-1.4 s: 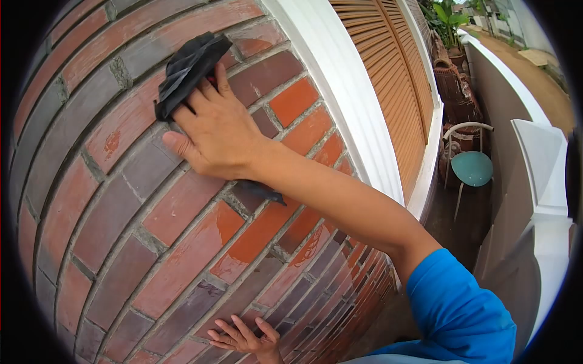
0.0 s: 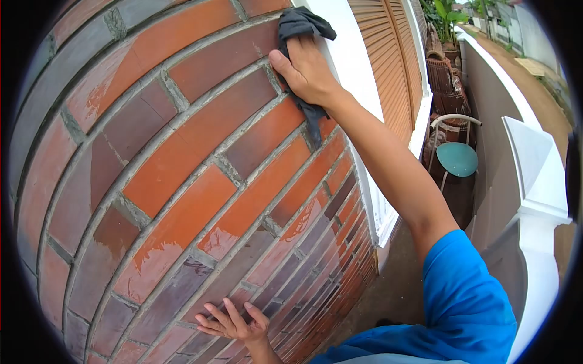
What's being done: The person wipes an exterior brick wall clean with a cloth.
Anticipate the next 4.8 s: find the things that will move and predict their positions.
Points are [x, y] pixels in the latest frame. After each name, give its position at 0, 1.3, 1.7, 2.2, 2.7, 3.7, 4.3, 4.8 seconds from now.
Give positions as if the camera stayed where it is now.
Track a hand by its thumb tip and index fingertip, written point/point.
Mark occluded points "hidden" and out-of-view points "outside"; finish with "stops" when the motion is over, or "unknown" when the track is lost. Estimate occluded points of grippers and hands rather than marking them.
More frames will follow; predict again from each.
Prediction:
dark gray cloth: [302, 32] [48, 248] [188, 74] [303, 243] [249, 272] hidden [243, 37] [254, 31]
left hand: [243, 306]/[223, 298] [247, 307]/[230, 296] [243, 308]/[227, 298] [244, 307]/[226, 297] [200, 338]/[171, 334] [176, 345]/[146, 343] [172, 347]/[144, 343] [171, 347]/[139, 344]
right hand: [271, 58]/[281, 33] [77, 275]/[59, 249] [189, 78]/[183, 50] [296, 255]/[298, 221] [247, 281]/[230, 262] unknown

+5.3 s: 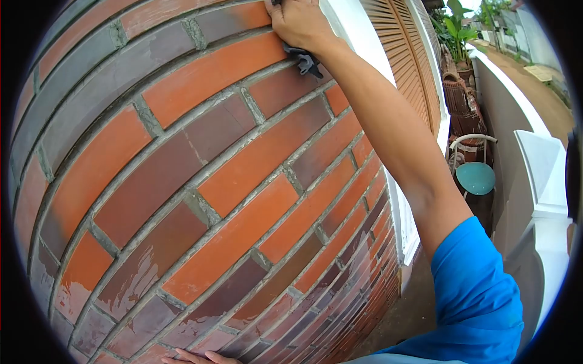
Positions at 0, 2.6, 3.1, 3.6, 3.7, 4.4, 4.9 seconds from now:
dark gray cloth: [303, 58] hidden [374, 323] [464, 305] [477, 299] [494, 306] [511, 308]

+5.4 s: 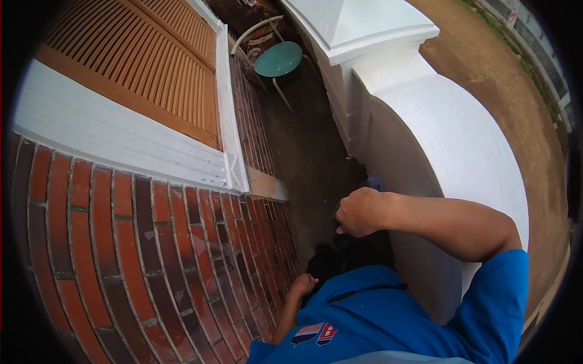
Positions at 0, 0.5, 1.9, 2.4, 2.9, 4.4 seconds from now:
dark gray cloth: [369, 186] [339, 214] [345, 192] [344, 190] [344, 202] [343, 185]
left hand: [317, 279]/[313, 282] [307, 267]/[306, 268] [299, 275]/[301, 277] [307, 278]/[309, 279] [299, 275]/[301, 275] [294, 255]/[295, 253]
right hand: [340, 234]/[356, 222] [341, 235]/[356, 223] [344, 209]/[362, 204] [341, 209]/[363, 205] [364, 205]/[358, 204] [365, 191]/[361, 190]

